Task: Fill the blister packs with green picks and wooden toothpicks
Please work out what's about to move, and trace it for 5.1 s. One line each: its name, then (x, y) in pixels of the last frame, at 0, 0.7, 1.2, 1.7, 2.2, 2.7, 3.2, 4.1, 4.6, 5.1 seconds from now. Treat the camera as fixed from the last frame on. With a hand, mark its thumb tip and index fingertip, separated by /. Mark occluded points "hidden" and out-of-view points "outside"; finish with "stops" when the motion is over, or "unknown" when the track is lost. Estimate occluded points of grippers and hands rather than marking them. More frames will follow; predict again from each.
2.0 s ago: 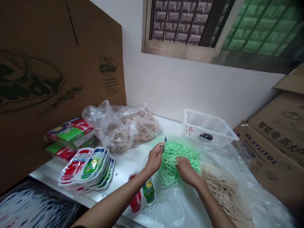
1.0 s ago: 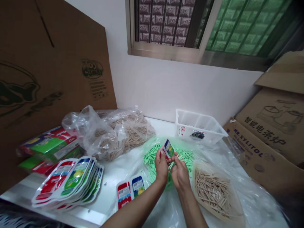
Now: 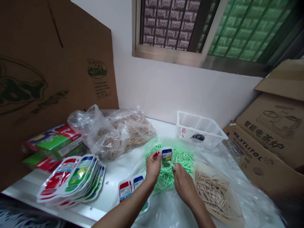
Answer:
red and green twin pouch: hidden (171, 161) (163, 165) (166, 170) (166, 179) (166, 202) (165, 202) (165, 206) (164, 206) (153, 200)
bunch of green picks: (172, 166) (174, 168) (176, 169) (174, 171) (169, 169) (170, 171) (167, 171) (169, 175) (170, 177) (165, 176)
right hand: (174, 170)/(172, 169) (177, 176)/(171, 175) (178, 175)/(177, 178) (178, 176)/(178, 178) (179, 182)/(169, 166) (172, 157)/(166, 152) (173, 171)/(172, 174) (173, 173)/(173, 176) (176, 171)/(175, 175) (190, 174)/(187, 174)

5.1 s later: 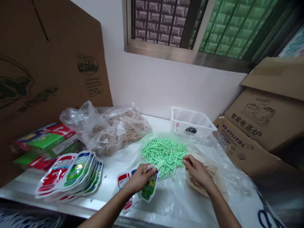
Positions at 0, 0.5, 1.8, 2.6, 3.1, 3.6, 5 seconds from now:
red and green twin pouch: (149, 186) (138, 183) (140, 180) (148, 176) (156, 172) (167, 167) (196, 151)
bunch of green picks: (159, 165) (147, 161) hidden hidden hidden hidden hidden
left hand: (158, 169)/(152, 177) (148, 164)/(144, 172) (150, 164)/(145, 171) (160, 167)/(153, 171) (165, 171)/(163, 162) (167, 166)/(166, 168) (195, 149)/(196, 152)
right hand: (182, 162)/(180, 163) (162, 159)/(165, 161) (161, 151)/(159, 152) (164, 152)/(162, 148) (165, 166)/(161, 160) (199, 165)/(199, 171) (202, 169)/(198, 169)

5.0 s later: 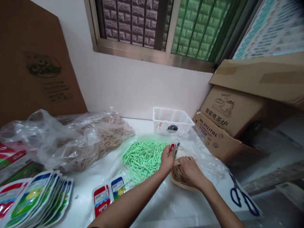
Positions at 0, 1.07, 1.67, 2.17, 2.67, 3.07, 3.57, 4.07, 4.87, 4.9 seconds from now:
red and green twin pouch: (175, 149) (153, 156) (146, 157) (149, 168) (149, 174) (146, 173) (145, 174) (143, 179) (142, 203) (142, 203)
bunch of wooden toothpicks: (179, 165) (170, 164) (184, 167) (158, 162) (156, 171) (157, 165) (155, 167) (155, 174) (141, 173) (140, 173)
left hand: (174, 147)/(176, 150) (152, 154)/(152, 154) (147, 159)/(146, 159) (151, 170)/(150, 169) (147, 181)/(152, 172) (149, 178)/(148, 175) (147, 180)/(146, 177) (145, 185)/(148, 180) (144, 176)/(145, 182) (143, 176)/(144, 182)
right hand: (182, 166)/(179, 166) (170, 167)/(167, 168) (184, 168)/(182, 171) (164, 168)/(164, 170) (166, 172)/(159, 172) (161, 171)/(163, 172) (158, 174)/(161, 175) (161, 179)/(161, 179) (144, 171)/(145, 174) (144, 171)/(146, 176)

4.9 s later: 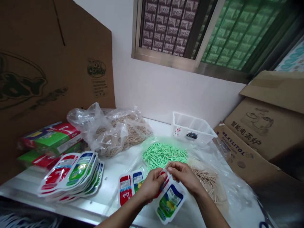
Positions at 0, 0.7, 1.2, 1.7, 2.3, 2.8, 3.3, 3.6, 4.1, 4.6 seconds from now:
red and green twin pouch: (167, 198) (169, 198) (170, 197) (170, 200) (171, 200) (171, 198) (166, 179) (167, 180) (173, 181) (155, 184)
left hand: (169, 173)/(169, 179) (168, 172)/(167, 178) (170, 173)/(169, 178) (170, 173)/(170, 179) (169, 175)/(170, 181) (169, 174)/(170, 181) (166, 171)/(165, 171) (168, 173)/(166, 173) (175, 182)/(171, 177) (150, 175)/(153, 174)
right hand: (169, 169)/(170, 174) (171, 171)/(170, 175) (172, 164)/(170, 163) (171, 166)/(168, 167) (171, 164)/(169, 167) (175, 168)/(172, 168) (200, 172)/(198, 173) (200, 182)/(198, 182) (184, 168)/(185, 157) (167, 182)/(164, 172)

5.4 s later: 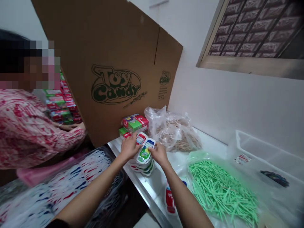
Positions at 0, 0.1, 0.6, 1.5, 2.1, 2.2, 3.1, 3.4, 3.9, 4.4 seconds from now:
red and green twin pouch: (173, 198) (173, 198) (175, 194) (211, 206) (221, 210) (225, 215) (279, 218) (300, 219) outside (293, 213)
left hand: (141, 145)/(138, 133) (140, 145)/(137, 134) (170, 182)/(167, 183) (222, 202)/(216, 203) (237, 211)/(230, 207) (242, 214)/(232, 209) unknown
right hand: (151, 148)/(152, 147) (153, 149)/(154, 148) (184, 194)/(183, 199) (224, 210)/(217, 209) outside outside outside outside outside unknown

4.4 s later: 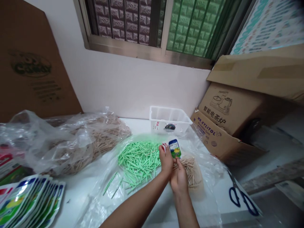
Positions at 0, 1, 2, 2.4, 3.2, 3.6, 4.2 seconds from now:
red and green twin pouch: (172, 149) (149, 166) (142, 210) (134, 205) (127, 205) (129, 204) (128, 207)
bunch of wooden toothpicks: (173, 161) (156, 161) (146, 170) (139, 169) (133, 171) (135, 173) (135, 175)
left hand: (167, 146)/(169, 147) (150, 166)/(150, 170) (146, 180)/(147, 184) (141, 178)/(145, 182) (137, 179)/(139, 188) (137, 182)/(140, 190) (135, 183)/(140, 191)

